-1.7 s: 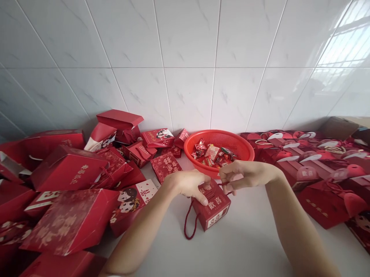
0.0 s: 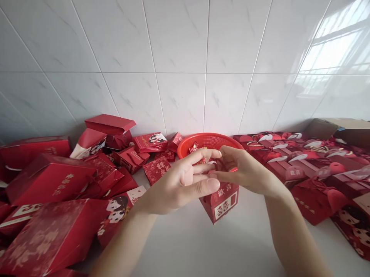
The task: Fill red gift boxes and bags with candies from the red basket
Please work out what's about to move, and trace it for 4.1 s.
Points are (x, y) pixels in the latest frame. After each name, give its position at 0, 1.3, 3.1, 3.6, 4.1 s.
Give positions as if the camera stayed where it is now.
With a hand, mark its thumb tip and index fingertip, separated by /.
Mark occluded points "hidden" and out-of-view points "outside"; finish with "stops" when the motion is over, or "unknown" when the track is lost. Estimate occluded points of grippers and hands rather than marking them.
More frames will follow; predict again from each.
small red gift box with cord handles: (220, 197) (276, 145) (313, 142) (316, 142) (320, 143)
left hand: (220, 182)/(224, 154) (240, 188)/(244, 177) (242, 227)/(251, 230) stops
right hand: (210, 173)/(216, 167) (291, 111)/(285, 108) (326, 127)/(320, 130) unknown

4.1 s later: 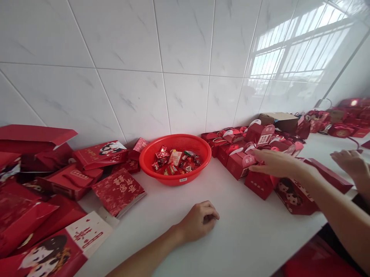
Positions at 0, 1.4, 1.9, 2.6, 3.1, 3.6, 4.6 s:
red floral gift box with white lettering: (119, 192) (119, 192) (119, 192) (119, 192) (119, 192) (121, 192) (108, 192)
large red gift bag with cartoon couple: (304, 192) hidden (332, 184) (332, 184) hidden hidden hidden
dark red gift box with bow top: (261, 182) (261, 182) (263, 181) (273, 174) (270, 177) stops
left hand: (213, 223)/(221, 224) (218, 224)/(224, 226) (218, 223)/(224, 226) (216, 224)/(223, 226) (203, 209)/(208, 209) (126, 206)/(127, 191) (126, 185)/(134, 170)

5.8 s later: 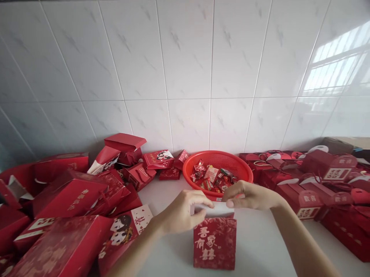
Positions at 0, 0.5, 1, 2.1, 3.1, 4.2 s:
red floral gift box with white lettering: (215, 240) (217, 244) (212, 218) (216, 232) stops
left hand: (204, 212)/(214, 211) (211, 223)/(217, 224) (212, 199)/(215, 201) (215, 203)/(217, 193) (207, 167)/(207, 159) (209, 175)/(213, 164)
right hand: (226, 204)/(229, 210) (224, 192)/(218, 182) unknown

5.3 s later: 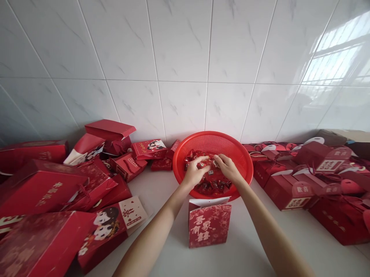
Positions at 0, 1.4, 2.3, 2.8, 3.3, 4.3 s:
handful of red wrapped candies: (216, 162) (231, 156) (220, 157) (225, 154) stops
left hand: (209, 166)/(211, 158) (221, 189)/(225, 188) (212, 157)/(210, 157) (203, 163)/(205, 164) (207, 178)/(205, 161) (203, 175)/(205, 174)
right hand: (213, 155)/(214, 163) (234, 150)/(235, 154) (216, 156)/(216, 154) (219, 152)/(222, 151) stops

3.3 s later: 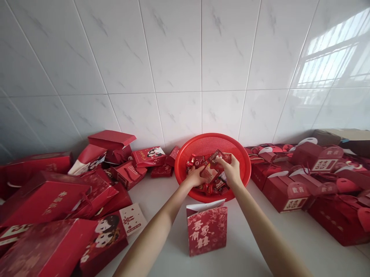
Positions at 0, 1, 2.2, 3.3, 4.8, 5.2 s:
handful of red wrapped candies: (221, 158) (221, 159) (224, 156) (235, 154) (229, 184) (219, 198)
left hand: (206, 183)/(203, 166) (202, 180)/(203, 179) (198, 169)/(201, 165) (211, 180)/(215, 175) (204, 200)/(204, 208) (207, 227)/(215, 205)
right hand: (216, 156)/(219, 155) (217, 156)/(219, 156) (221, 154)/(224, 154) (232, 151)/(235, 151) (239, 193)/(231, 178) (226, 203)/(218, 198)

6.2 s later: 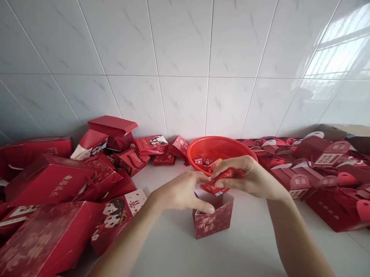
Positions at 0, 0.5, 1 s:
handful of red wrapped candies: (221, 182) (226, 182) (232, 174)
left hand: (214, 212)/(221, 191) (214, 211)/(218, 185) (205, 187)/(216, 185)
right hand: (215, 186)/(211, 183) (221, 187)/(212, 186) (222, 185)/(214, 166)

